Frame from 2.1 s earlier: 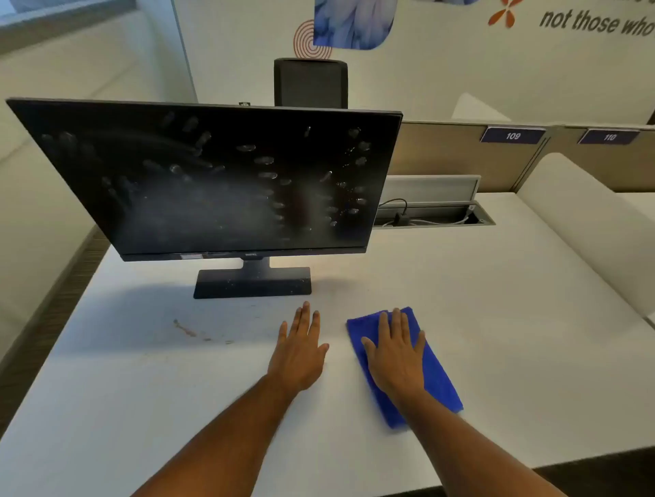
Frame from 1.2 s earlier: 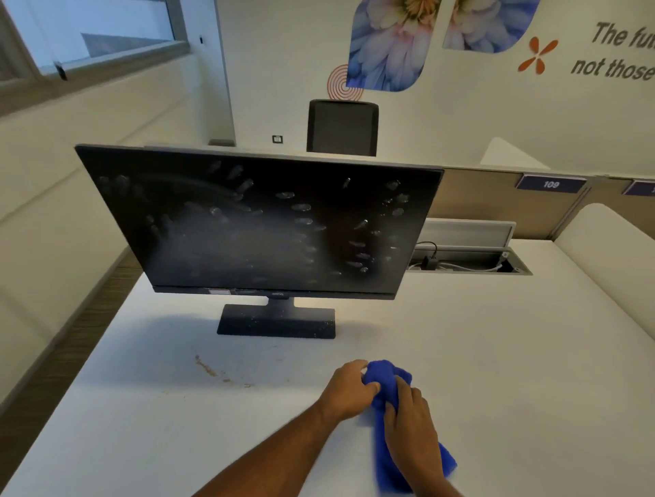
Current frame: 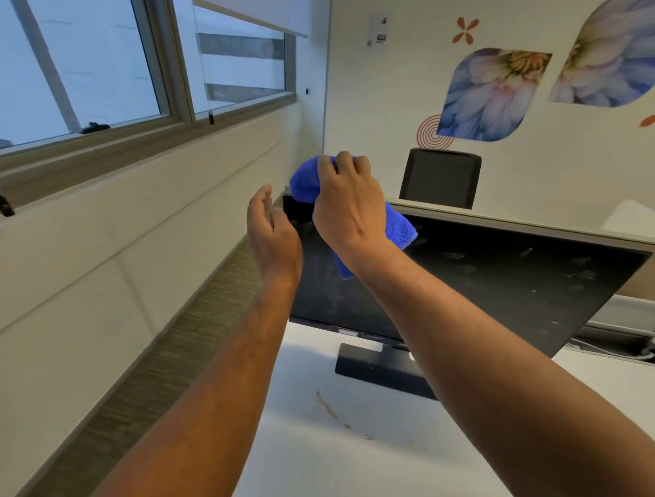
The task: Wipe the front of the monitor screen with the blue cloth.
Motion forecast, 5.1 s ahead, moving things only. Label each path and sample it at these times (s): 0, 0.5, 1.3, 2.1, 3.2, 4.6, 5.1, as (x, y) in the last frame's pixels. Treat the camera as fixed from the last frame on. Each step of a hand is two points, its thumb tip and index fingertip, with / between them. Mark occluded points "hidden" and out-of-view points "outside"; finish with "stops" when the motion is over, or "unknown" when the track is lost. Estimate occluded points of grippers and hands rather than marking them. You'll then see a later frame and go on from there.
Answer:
blue cloth: (350, 213) (373, 228) (440, 247) (610, 282) (561, 399) (512, 396) (437, 389)
left hand: (275, 210)/(271, 188) (287, 214)/(297, 185) (355, 214)/(366, 195) (442, 230)/(448, 204) (480, 248)/(498, 213) (441, 250)/(467, 211) (438, 253)/(467, 210)
right hand: (331, 195)/(325, 165) (356, 211)/(345, 202) (418, 230)/(414, 207) (580, 261)/(576, 234) (562, 376)/(551, 361) (521, 388)/(507, 376) (446, 364)/(426, 362)

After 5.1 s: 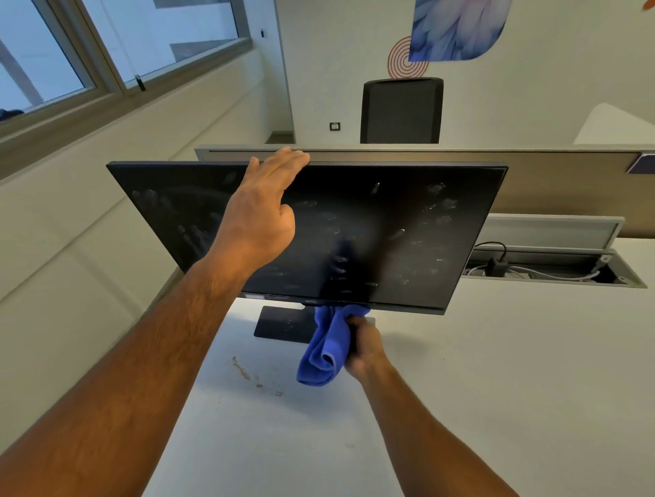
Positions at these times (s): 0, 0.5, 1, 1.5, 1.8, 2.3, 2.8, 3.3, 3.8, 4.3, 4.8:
blue cloth: (329, 343) (362, 339) (315, 356) (235, 273) (151, 247) (76, 191) (167, 261) (170, 276) (183, 284) (240, 308) (280, 315)
left hand: (275, 204)/(299, 149) (276, 204)/(299, 148) (286, 211)/(299, 151) (223, 257)/(229, 244) (122, 233)/(145, 233) (65, 182)/(81, 185) (173, 269)/(177, 267) (166, 269)/(175, 263) (209, 275)/(205, 284) (240, 304)/(244, 289) (268, 303)/(275, 296)
right hand: (346, 317)/(327, 317) (377, 324)/(365, 316) (323, 333)/(316, 328) (232, 267)/(241, 245) (159, 215)/(157, 199) (278, 139)/(299, 181) (272, 145)/(297, 184) (270, 157)/(294, 179) (309, 154)/(326, 168) (309, 155)/(324, 166) (308, 156)/(320, 165)

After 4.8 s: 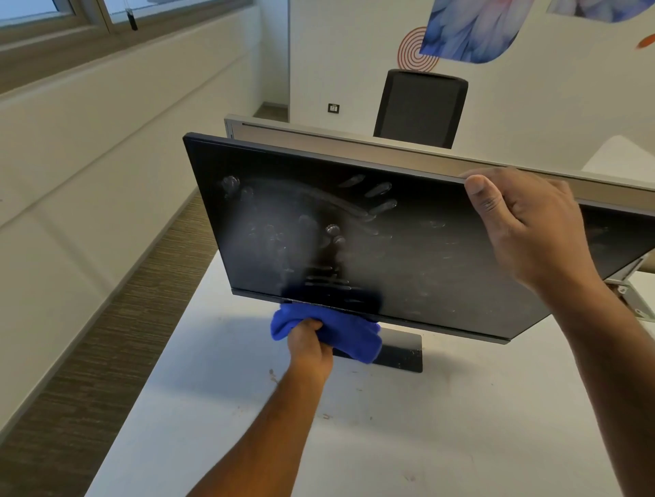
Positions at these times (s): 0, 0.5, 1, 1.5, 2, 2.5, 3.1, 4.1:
blue cloth: (330, 328) (326, 326) (359, 358) (353, 381) (316, 327) (279, 177) (321, 251) (387, 217)
left hand: (318, 315)/(321, 306) (324, 318)/(326, 307) (351, 355)/(356, 343) (335, 374)/(352, 357) (272, 258)/(286, 271) (174, 114)/(204, 114) (159, 110)/(209, 121) (172, 126)/(211, 120)
right hand: (478, 175)/(460, 181) (481, 173)/(460, 179) (466, 187)/(460, 177) (356, 362)/(372, 303) (328, 318)/(336, 268) (272, 194)/(238, 157) (326, 275)/(287, 237) (387, 226)/(381, 180)

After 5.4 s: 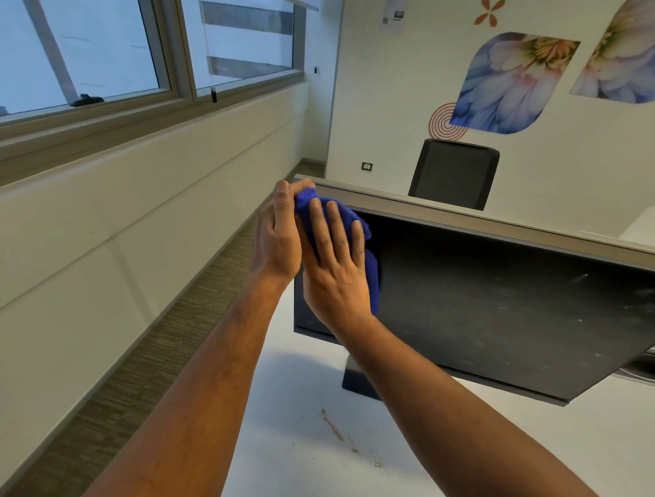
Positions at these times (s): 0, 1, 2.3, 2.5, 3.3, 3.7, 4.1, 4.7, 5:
blue cloth: (342, 246) (351, 313) (353, 347) (424, 373) (325, 357) (381, 374) (394, 377) (350, 356) (460, 397)
left hand: (278, 186)/(311, 182) (310, 220)/(322, 195) (320, 218)/(322, 197) (319, 218)/(322, 197) (319, 218)/(321, 199) (319, 215)/(323, 198) (320, 213)/(323, 199) stops
right hand: (315, 257)/(305, 213) (330, 320)/(299, 294) (333, 356)/(314, 328) (406, 378)/(383, 352) (313, 355)/(297, 347) (389, 387)/(363, 366) (390, 386)/(365, 367) (342, 359)/(330, 352) (458, 414)/(436, 384)

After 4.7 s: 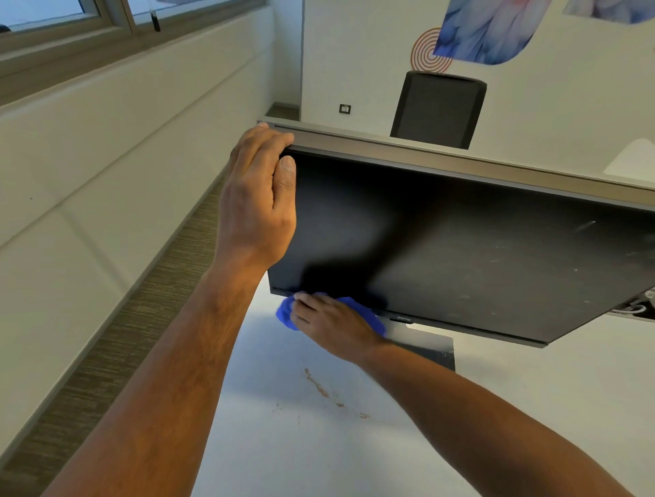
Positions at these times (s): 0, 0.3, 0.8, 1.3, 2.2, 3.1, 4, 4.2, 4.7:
blue cloth: (331, 317) (444, 348) (395, 343) (479, 273) (516, 229) (537, 270) (414, 280) (454, 322) (465, 278)
left hand: (279, 158)/(284, 138) (282, 156)/(287, 138) (298, 151)/(299, 150) (404, 172)/(403, 147) (397, 172)/(403, 149) (399, 175)/(407, 151) (395, 180)/(403, 154) stops
right hand: (323, 321)/(310, 314) (442, 363)/(420, 336) (399, 351)/(378, 327) (505, 264)/(528, 245) (531, 237)/(571, 202) (551, 262)/(603, 238) (422, 298)/(440, 268) (490, 325)/(510, 310) (484, 281)/(508, 263)

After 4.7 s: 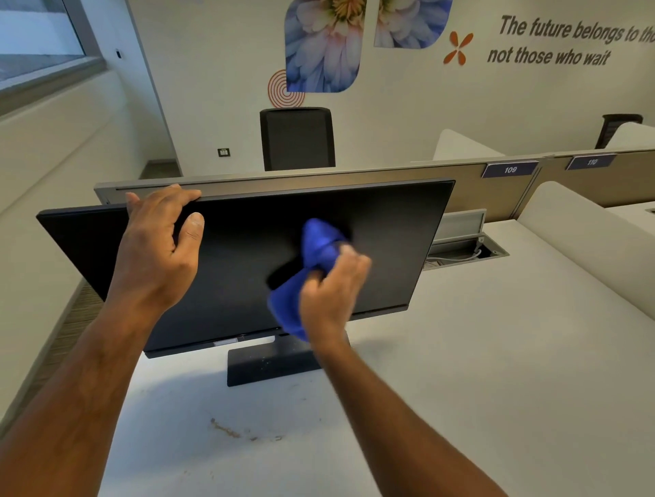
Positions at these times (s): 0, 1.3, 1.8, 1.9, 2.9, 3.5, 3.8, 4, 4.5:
blue cloth: (307, 277) (285, 358) (378, 332) (367, 331) (332, 335) (159, 365) (205, 405) (257, 377) (358, 323)
left hand: (192, 215)/(196, 193) (189, 218)/(194, 194) (191, 218)/(195, 192) (191, 218)/(195, 192) (183, 220)/(196, 192) (176, 228)/(191, 192) (172, 231)/(189, 192) stops
right hand: (322, 274)/(334, 253) (299, 357)/(280, 332) (402, 317)/(402, 308) (387, 315)/(387, 310) (355, 317)/(360, 318) (177, 357)/(149, 360) (229, 350)/(218, 354) unknown

